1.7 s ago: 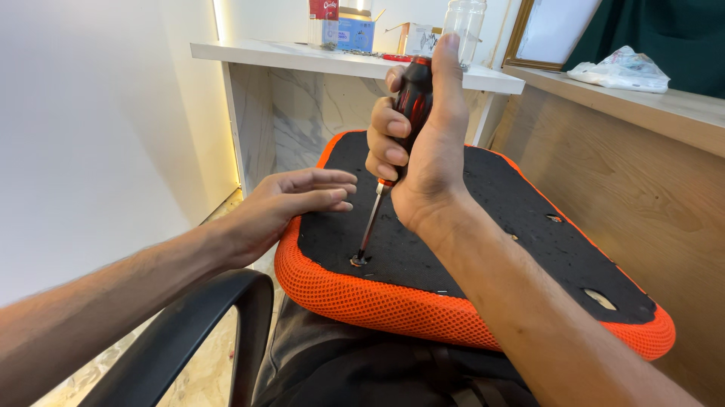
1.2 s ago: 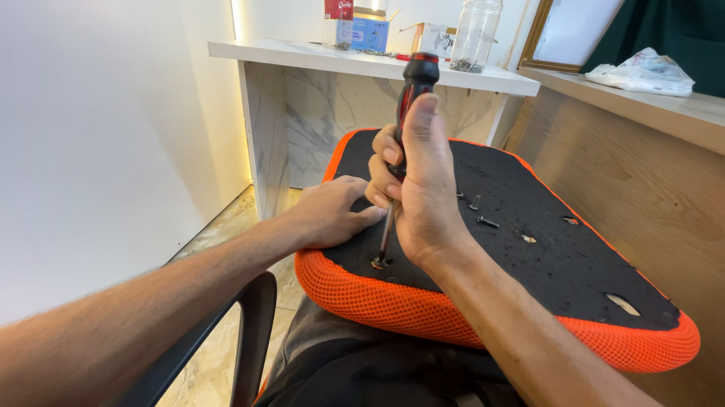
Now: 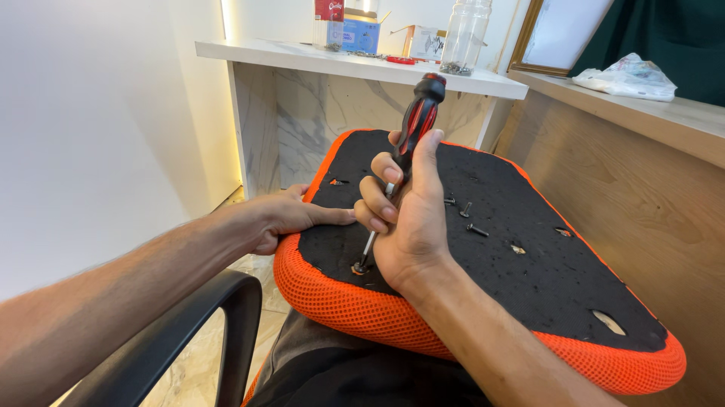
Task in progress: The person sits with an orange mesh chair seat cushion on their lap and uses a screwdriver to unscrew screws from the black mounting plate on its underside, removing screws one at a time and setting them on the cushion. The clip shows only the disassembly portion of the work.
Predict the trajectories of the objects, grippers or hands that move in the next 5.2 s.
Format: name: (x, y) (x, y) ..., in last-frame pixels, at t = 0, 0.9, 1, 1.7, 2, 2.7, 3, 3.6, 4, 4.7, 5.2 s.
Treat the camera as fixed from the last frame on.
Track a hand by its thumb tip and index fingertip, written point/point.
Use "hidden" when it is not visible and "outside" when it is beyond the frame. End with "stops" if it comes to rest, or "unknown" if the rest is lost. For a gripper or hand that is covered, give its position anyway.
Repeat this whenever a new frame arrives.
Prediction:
red and black screwdriver: (403, 164) (398, 160) (392, 159) (388, 156) (383, 157) (389, 157) (394, 163) (398, 159) (399, 161) (410, 166) (413, 166)
left hand: (351, 214)/(325, 199) (355, 219)/(336, 184) (353, 221)/(336, 184) (349, 222)/(342, 187) (348, 223)/(339, 185) stops
right hand: (442, 131)/(394, 139) (438, 124)/(386, 138) (418, 128)/(390, 152) (422, 124)/(370, 138) (416, 133)/(366, 145) (403, 149)/(379, 141) (431, 131)/(389, 149) (431, 140)/(385, 153) (430, 142)/(395, 156) (440, 130)/(401, 141) (459, 141)/(411, 159)

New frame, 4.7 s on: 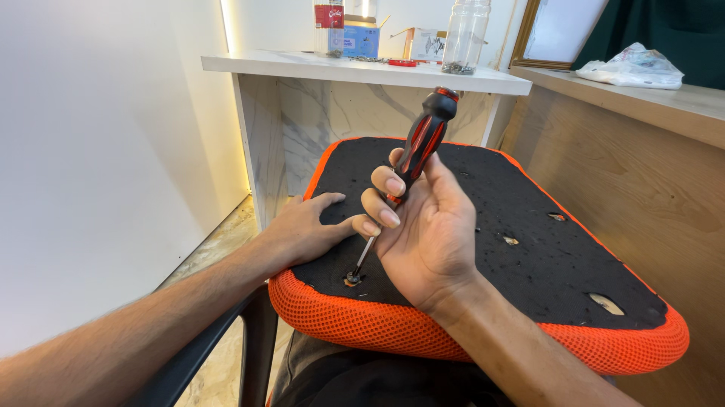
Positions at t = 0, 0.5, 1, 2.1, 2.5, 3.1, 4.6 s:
right hand: (433, 140)/(395, 153) (453, 149)/(407, 169) (453, 142)/(405, 164) (451, 141)/(402, 161) (456, 138)/(405, 159) (463, 150)/(412, 172) (470, 147)/(415, 166)

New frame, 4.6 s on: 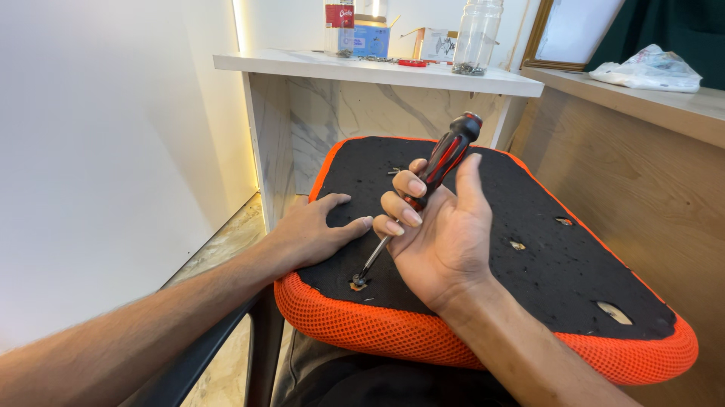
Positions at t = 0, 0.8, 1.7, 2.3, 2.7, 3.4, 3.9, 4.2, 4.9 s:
red and black screwdriver: (424, 190) (431, 203) (462, 193) (468, 205) (426, 178) (404, 170) (407, 173) (395, 166) (401, 164)
left hand: (366, 224)/(342, 201) (358, 232)/(347, 212) (357, 292)/(351, 279) (360, 281)/(347, 276) (349, 277)/(357, 272) (349, 279)/(356, 273) (349, 277)/(357, 272) (354, 283)/(348, 275) (374, 277)/(346, 269)
right hand: (480, 151)/(424, 170) (475, 155)/(433, 171) (507, 149)/(458, 162) (504, 163)/(464, 179) (477, 134)/(419, 143) (445, 130)/(390, 139) (424, 146)/(396, 139) (437, 152)/(379, 153) (439, 144)/(386, 157)

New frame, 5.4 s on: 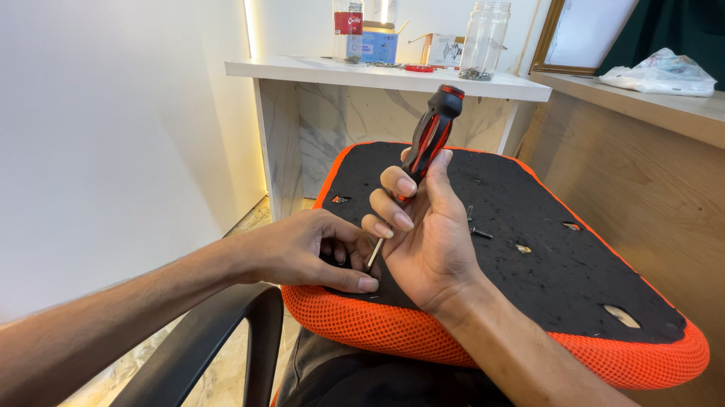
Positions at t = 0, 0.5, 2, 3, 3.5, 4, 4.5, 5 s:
left hand: (370, 290)/(353, 285) (367, 285)/(364, 280) (335, 268)/(370, 264) (330, 260)/(370, 260) stops
right hand: (451, 144)/(408, 160) (462, 145)/(408, 162) (461, 146)/(404, 160) (461, 143)/(400, 165) (460, 148)/(410, 171) (462, 146)/(407, 167) (471, 142)/(407, 160) (464, 150)/(412, 169)

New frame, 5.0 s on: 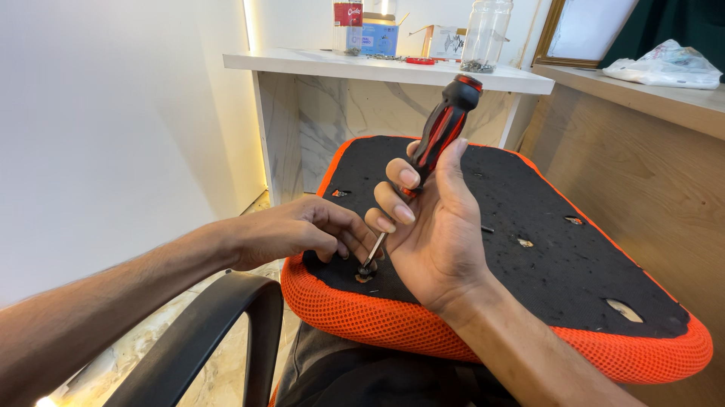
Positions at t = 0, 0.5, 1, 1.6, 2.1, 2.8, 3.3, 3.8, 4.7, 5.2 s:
left hand: (331, 255)/(374, 254) (327, 259)/(376, 257) (316, 261)/(373, 259) (319, 260)/(375, 258) (322, 257)/(375, 258) stops
right hand: (470, 143)/(417, 161) (473, 132)/(414, 162) (475, 134)/(418, 154) (472, 143)/(424, 154) (457, 132)/(422, 148) (472, 141)/(424, 155) (470, 132)/(416, 150) (459, 129)/(397, 153) (460, 137)/(403, 157) (461, 126)/(397, 151)

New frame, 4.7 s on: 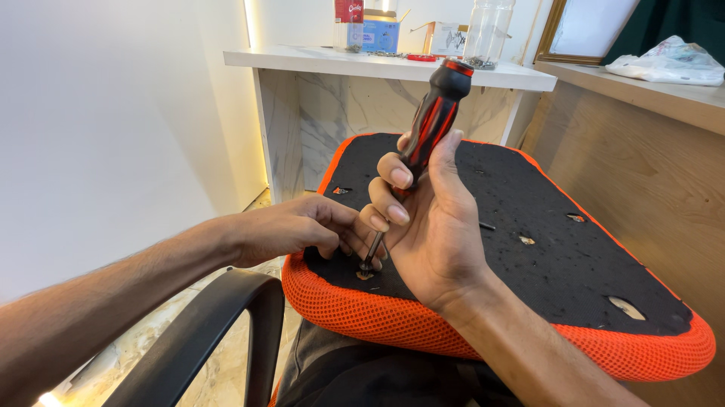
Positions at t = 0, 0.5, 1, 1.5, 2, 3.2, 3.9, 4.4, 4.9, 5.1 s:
left hand: (326, 255)/(375, 258) (329, 254)/(377, 256) (332, 264)/(379, 256) (344, 269)/(378, 254) (348, 270)/(376, 256) (353, 275)/(378, 259) stops
right hand: (464, 133)/(406, 152) (465, 121)/(399, 146) (466, 135)/(415, 158) (470, 117)/(409, 153) (472, 134)/(417, 158) (475, 130)/(413, 156) (467, 121)/(407, 148) (469, 136)/(418, 157) (461, 129)/(408, 150) (466, 123)/(414, 151)

